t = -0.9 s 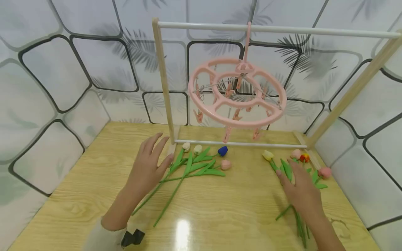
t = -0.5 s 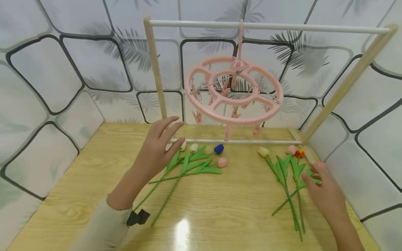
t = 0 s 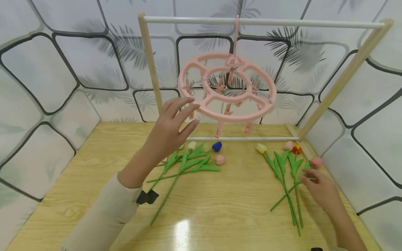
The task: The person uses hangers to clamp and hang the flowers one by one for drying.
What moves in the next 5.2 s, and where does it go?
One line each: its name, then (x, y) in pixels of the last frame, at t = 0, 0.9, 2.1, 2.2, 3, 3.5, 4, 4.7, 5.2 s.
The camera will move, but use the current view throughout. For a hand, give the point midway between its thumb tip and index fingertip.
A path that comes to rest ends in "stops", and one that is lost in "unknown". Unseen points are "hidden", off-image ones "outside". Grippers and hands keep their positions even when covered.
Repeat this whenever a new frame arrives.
pale yellow tulip: (283, 183) (282, 182) (281, 182) (282, 182) (276, 176) (263, 176) (246, 174) (226, 176) (221, 175)
left hand: (199, 114) (212, 113) (214, 115) (214, 115) (212, 115) (208, 117) (209, 144) (227, 173) (224, 175)
right hand: (301, 172) (281, 179) (280, 177) (281, 176) (275, 170) (262, 171) (249, 171) (229, 176) (225, 177)

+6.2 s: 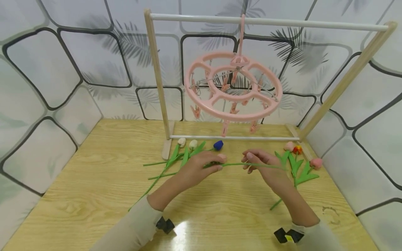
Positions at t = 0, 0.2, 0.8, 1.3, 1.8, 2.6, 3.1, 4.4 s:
pale yellow tulip: (222, 165) (222, 162) (223, 163) (225, 164) (229, 164) (240, 154) (241, 148) (238, 140)
left hand: (223, 166) (224, 162) (225, 161) (225, 163) (229, 161) (219, 129) (224, 124) (227, 128)
right hand: (244, 155) (236, 159) (228, 157) (227, 157) (232, 154) (242, 146) (243, 140) (241, 133)

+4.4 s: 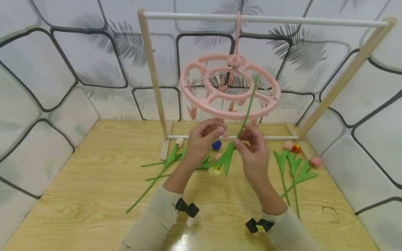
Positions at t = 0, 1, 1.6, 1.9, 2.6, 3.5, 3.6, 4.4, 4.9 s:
left hand: (224, 128) (224, 128) (224, 129) (224, 129) (224, 129) (226, 132) (226, 131) (218, 127) (214, 125)
right hand: (238, 133) (243, 132) (243, 134) (242, 132) (242, 131) (241, 132) (240, 132) (239, 134) (250, 137)

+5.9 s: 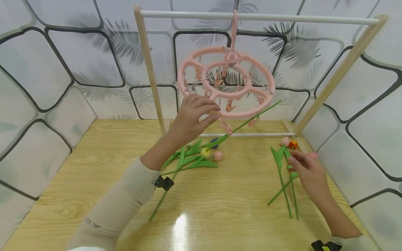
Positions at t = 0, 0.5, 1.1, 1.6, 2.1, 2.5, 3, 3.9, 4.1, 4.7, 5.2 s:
red and yellow tulip: (291, 174) (291, 174) (291, 174) (296, 177) (298, 175) (300, 175) (302, 170) (258, 179) (252, 181) (238, 184) (234, 183)
left hand: (220, 113) (223, 114) (223, 113) (222, 113) (222, 114) (220, 114) (219, 113) (220, 136) (229, 160) (237, 188) (232, 185)
right hand: (287, 155) (295, 166) (292, 173) (290, 176) (295, 174) (297, 174) (292, 170) (259, 185) (254, 186) (242, 187) (238, 184)

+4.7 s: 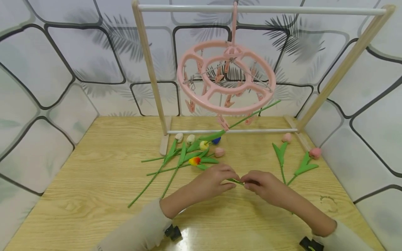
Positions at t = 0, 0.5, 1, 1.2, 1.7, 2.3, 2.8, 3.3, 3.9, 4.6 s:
red and yellow tulip: (234, 181) (231, 179) (224, 176) (223, 173) (216, 161) (212, 156) (212, 157) (216, 158) (230, 153) (256, 143)
left hand: (237, 185) (233, 181) (226, 177) (224, 175) (219, 162) (217, 149) (214, 148) (214, 145) (215, 112) (227, 111)
right hand: (242, 184) (238, 181) (253, 159) (258, 153) (251, 157) (222, 155) (213, 154) (215, 153) (230, 147) (255, 141)

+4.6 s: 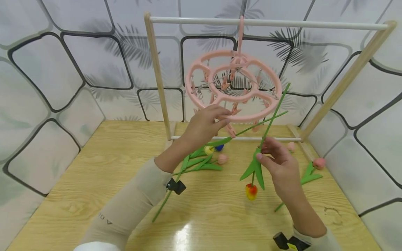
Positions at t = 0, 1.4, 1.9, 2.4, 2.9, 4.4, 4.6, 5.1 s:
red and yellow tulip: (259, 150) (259, 144) (255, 141) (252, 138) (253, 138) (252, 140) (249, 140) (246, 141)
left hand: (232, 118) (202, 105) (198, 102) (191, 104) (208, 151) (235, 133) stops
right hand: (258, 147) (260, 140) (257, 135) (254, 132) (255, 133) (254, 133) (253, 134) (249, 136)

